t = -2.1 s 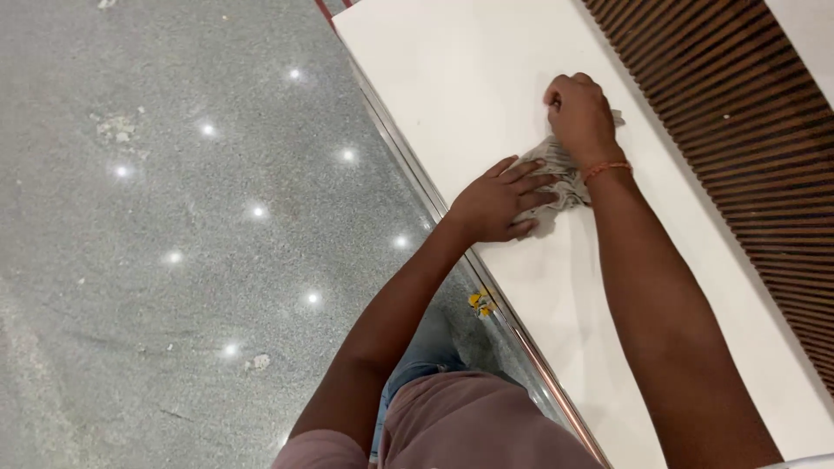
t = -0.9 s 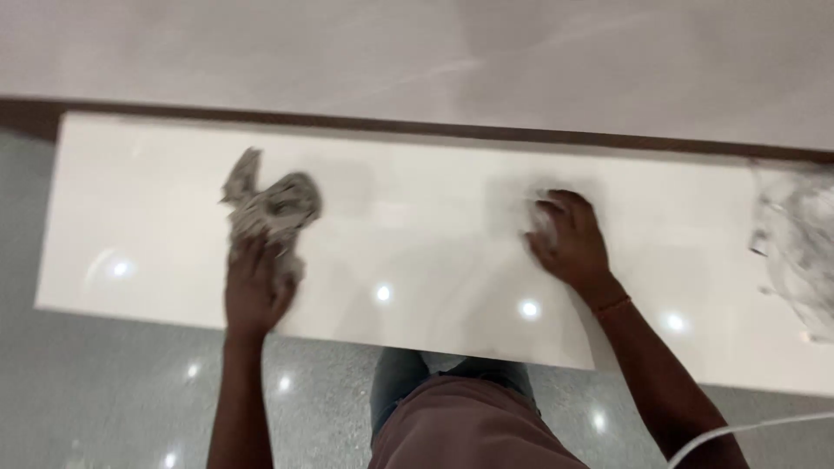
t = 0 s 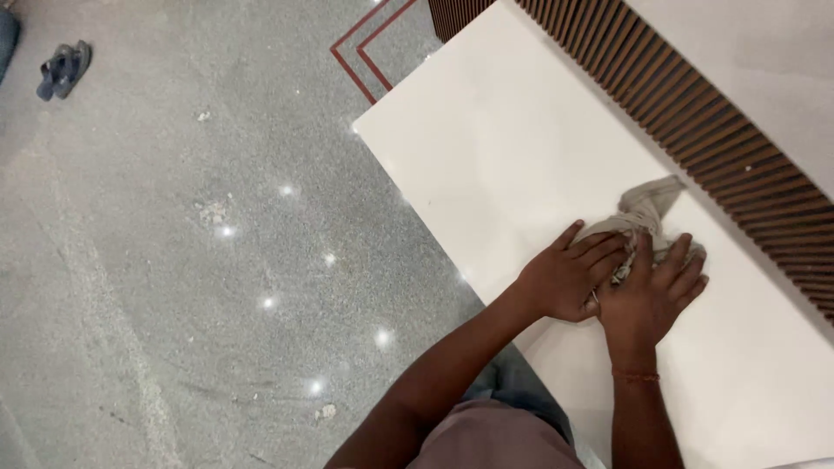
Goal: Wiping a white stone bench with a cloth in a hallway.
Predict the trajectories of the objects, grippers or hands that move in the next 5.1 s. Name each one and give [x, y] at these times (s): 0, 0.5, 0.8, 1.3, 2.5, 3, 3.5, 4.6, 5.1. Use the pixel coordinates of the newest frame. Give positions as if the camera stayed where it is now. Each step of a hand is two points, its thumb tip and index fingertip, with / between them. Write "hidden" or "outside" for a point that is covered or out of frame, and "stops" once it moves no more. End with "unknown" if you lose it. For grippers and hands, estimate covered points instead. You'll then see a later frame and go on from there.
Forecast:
beige cleaning cloth: [635, 237] [544, 218] [549, 282] [620, 155] [516, 204] [704, 322] [462, 208] [570, 280] [603, 152]
left hand: [592, 297]/[617, 254] [542, 275]/[545, 228] [537, 339]/[549, 292] [579, 201]/[597, 164] [503, 254]/[509, 205] [635, 343]/[687, 321] [433, 253]/[453, 213] [534, 304]/[560, 267] [573, 157]/[600, 138]
right hand: [608, 263]/[647, 233] [540, 250]/[553, 206] [546, 317]/[571, 274] [586, 181]/[609, 140] [508, 234]/[516, 215] [667, 333]/[705, 324] [447, 246]/[464, 214] [560, 309]/[578, 285] [574, 171]/[594, 151]

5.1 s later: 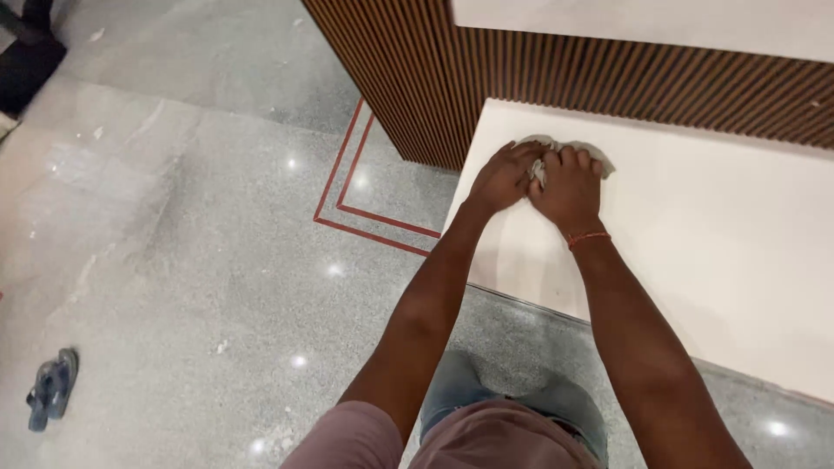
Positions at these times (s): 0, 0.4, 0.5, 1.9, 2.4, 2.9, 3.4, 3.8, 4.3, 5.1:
beige cleaning cloth: [554, 159] [557, 273] [593, 274] [515, 128] [514, 254] [531, 133] [508, 193] [588, 271] [516, 227] [725, 425]
left hand: [530, 172]/[545, 147] [535, 299]/[542, 265] [568, 305]/[580, 263] [523, 163]/[511, 159] [489, 285]/[487, 241] [531, 155]/[526, 146] [509, 224]/[510, 194] [563, 307]/[584, 282] [521, 262]/[520, 237] [684, 447]/[739, 451]
right hand: [536, 184]/[546, 161] [553, 299]/[560, 277] [588, 298]/[603, 276] [520, 139]/[519, 121] [548, 318]/[544, 295] [519, 154]/[538, 120] [543, 236]/[543, 212] [611, 309]/[636, 295] [542, 262]/[529, 229] outside/[753, 443]

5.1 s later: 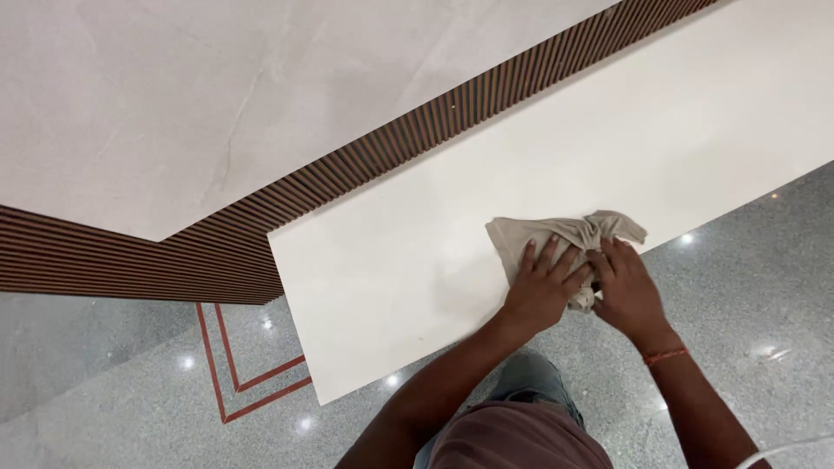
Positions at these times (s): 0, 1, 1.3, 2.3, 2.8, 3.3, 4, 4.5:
beige cleaning cloth: [569, 253] [384, 285] [558, 222] [457, 150] [307, 183] [328, 227] [343, 151] [325, 203]
left hand: [556, 292]/[586, 266] [393, 319]/[382, 282] [571, 269]/[569, 217] [459, 184]/[455, 155] [324, 197]/[306, 171] [339, 259]/[320, 225] [358, 184]/[340, 176] [345, 233]/[321, 195]
right hand: [593, 295]/[592, 251] [404, 303]/[396, 277] [592, 249]/[592, 219] [475, 165]/[478, 123] [327, 177]/[327, 162] [355, 247]/[329, 208] [360, 170]/[321, 139] [365, 241]/[334, 188]

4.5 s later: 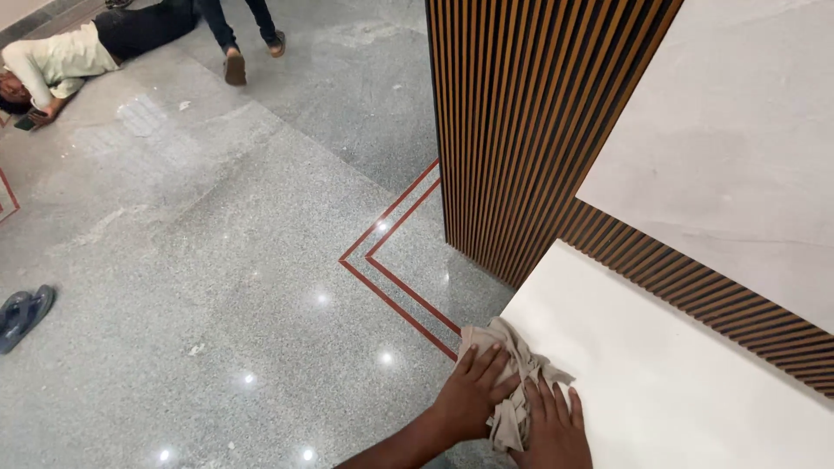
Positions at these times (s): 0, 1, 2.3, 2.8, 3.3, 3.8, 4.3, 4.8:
beige cleaning cloth: [511, 380] outside outside outside outside [744, 446] outside [731, 447]
left hand: [503, 427]/[517, 375] outside outside outside outside outside outside outside/[743, 454]
right hand: [511, 452]/[530, 379] outside outside outside outside outside/[768, 462] outside outside

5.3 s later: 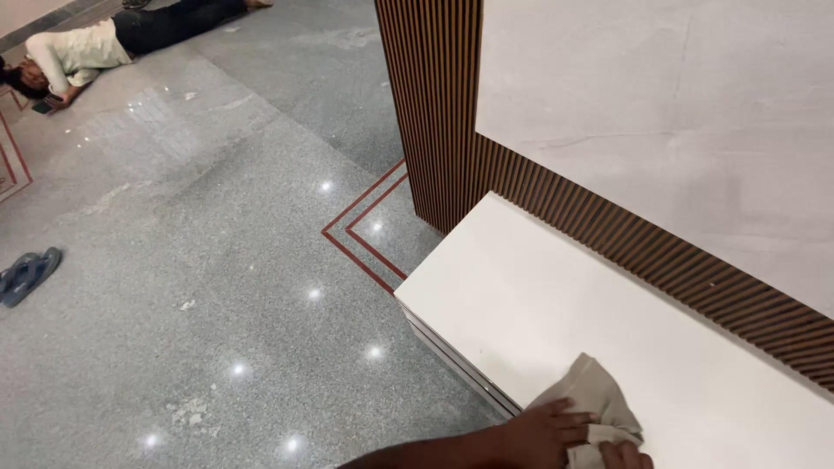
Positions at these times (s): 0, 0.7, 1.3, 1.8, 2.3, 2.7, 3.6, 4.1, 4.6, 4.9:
beige cleaning cloth: [589, 410] [562, 268] [630, 379] [472, 336] [559, 398] [414, 297] [641, 392] [576, 317] [576, 304] [572, 303]
left hand: outside/[556, 453] [561, 317]/[551, 297] [608, 415]/[601, 396] [458, 377]/[482, 339] [519, 440]/[556, 413] [404, 346]/[417, 316] [619, 413]/[649, 388] [570, 351]/[579, 314] [562, 335]/[578, 299] [581, 334]/[571, 289]

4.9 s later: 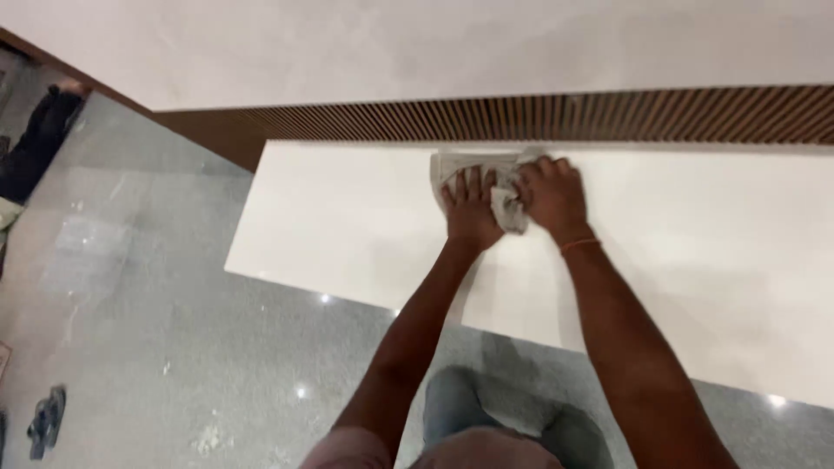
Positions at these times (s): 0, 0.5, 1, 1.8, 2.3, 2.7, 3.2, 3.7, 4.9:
beige cleaning cloth: [493, 185] [798, 340] [679, 371] outside [522, 333] [404, 309] [559, 348] [683, 339] [574, 355]
left hand: [514, 210]/[488, 171] [782, 418]/[782, 350] [632, 411]/[667, 391] [766, 465]/[811, 425] [494, 377]/[497, 352] [400, 334]/[378, 297] [527, 393]/[535, 343] [661, 362]/[680, 309] [522, 417]/[542, 350]
right hand: [521, 186]/[523, 175] [829, 383]/[833, 355] [692, 414]/[713, 392] outside [516, 350]/[515, 331] [396, 329]/[382, 295] [562, 390]/[566, 350] [666, 360]/[707, 342] [580, 374]/[591, 359]

